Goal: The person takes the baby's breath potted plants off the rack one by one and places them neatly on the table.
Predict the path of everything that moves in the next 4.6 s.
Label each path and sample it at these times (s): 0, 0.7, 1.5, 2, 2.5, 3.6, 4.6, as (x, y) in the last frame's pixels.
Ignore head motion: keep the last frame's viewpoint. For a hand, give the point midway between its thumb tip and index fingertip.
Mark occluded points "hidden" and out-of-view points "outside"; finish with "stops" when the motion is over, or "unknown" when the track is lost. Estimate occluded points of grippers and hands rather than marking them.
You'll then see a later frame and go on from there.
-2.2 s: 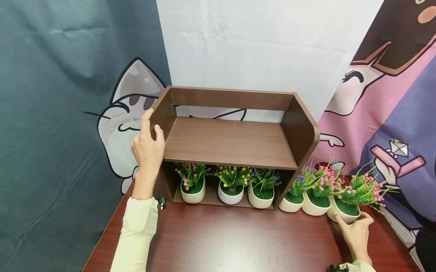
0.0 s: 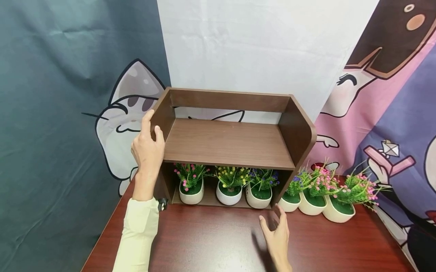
purple-flowered plant in cream pot: (260, 191) (260, 191) (259, 190) (259, 190) (260, 198) (265, 216) (285, 231)
right hand: (269, 212) (263, 202) (260, 198) (261, 198) (262, 208) (269, 229) (288, 244)

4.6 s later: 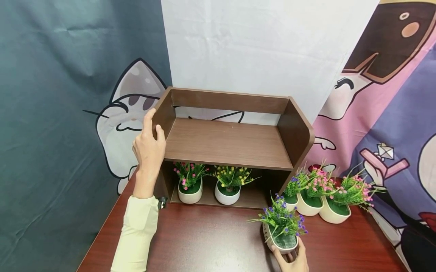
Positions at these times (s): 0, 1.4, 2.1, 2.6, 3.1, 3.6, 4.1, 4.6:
purple-flowered plant in cream pot: (282, 230) (294, 223) stops
right hand: (285, 243) (297, 236) (301, 238) unknown

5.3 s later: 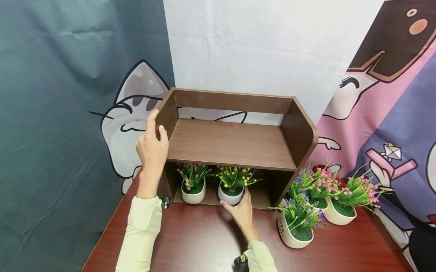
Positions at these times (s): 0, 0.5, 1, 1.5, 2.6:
yellow-flowered plant in white pot: (232, 187) (232, 187) (236, 189) (239, 193) (253, 214)
right hand: (233, 194) (234, 194) (236, 198) (240, 203) (253, 223)

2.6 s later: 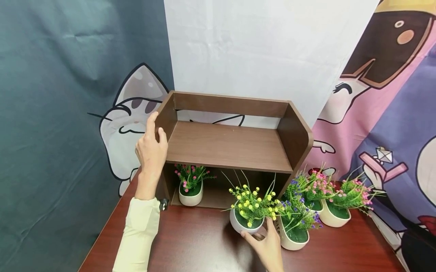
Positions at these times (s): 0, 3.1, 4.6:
yellow-flowered plant in white pot: (250, 214) (350, 236) (331, 234)
right hand: (250, 224) (343, 244) (332, 246)

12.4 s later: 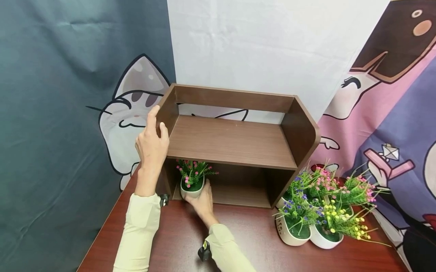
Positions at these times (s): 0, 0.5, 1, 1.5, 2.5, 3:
pink-flowered plant in cream pot: (193, 180) (192, 180) (193, 181) (200, 188) (211, 197) (221, 206)
right hand: (195, 188) (194, 188) (195, 190) (201, 196) (212, 207) (222, 219)

